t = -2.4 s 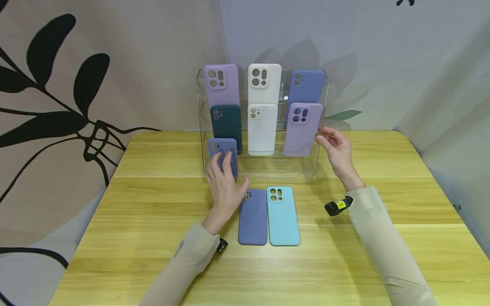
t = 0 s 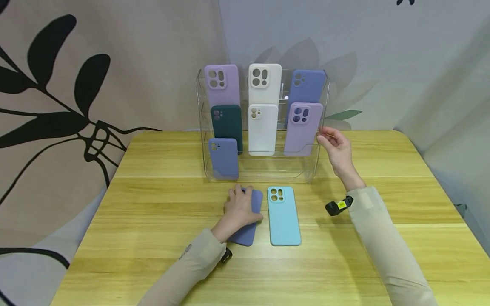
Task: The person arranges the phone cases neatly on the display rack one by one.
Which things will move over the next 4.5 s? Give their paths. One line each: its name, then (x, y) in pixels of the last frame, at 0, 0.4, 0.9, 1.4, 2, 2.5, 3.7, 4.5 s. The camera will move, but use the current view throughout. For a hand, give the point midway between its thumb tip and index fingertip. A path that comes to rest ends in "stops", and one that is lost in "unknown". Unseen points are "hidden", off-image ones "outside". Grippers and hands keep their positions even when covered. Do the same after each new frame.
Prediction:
blue-violet phone case: (246, 218) (250, 210) (258, 195) (262, 164) (265, 144) (263, 150) (260, 157) (258, 157)
left hand: (253, 201) (256, 192) (261, 178) (266, 147) (270, 130) (267, 137) (264, 146) (273, 189)

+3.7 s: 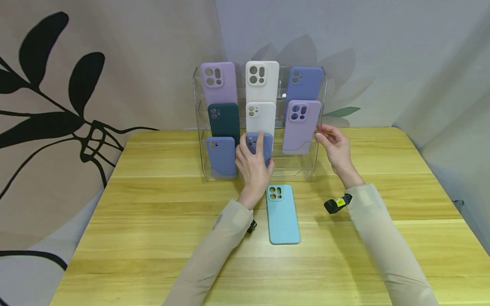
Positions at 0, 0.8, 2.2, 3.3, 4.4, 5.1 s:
light turquoise phone case: (283, 214) (283, 214) (284, 214) (282, 212) (296, 140) (298, 147)
left hand: (262, 145) (272, 187) (292, 200) (289, 191) (299, 125) (302, 132)

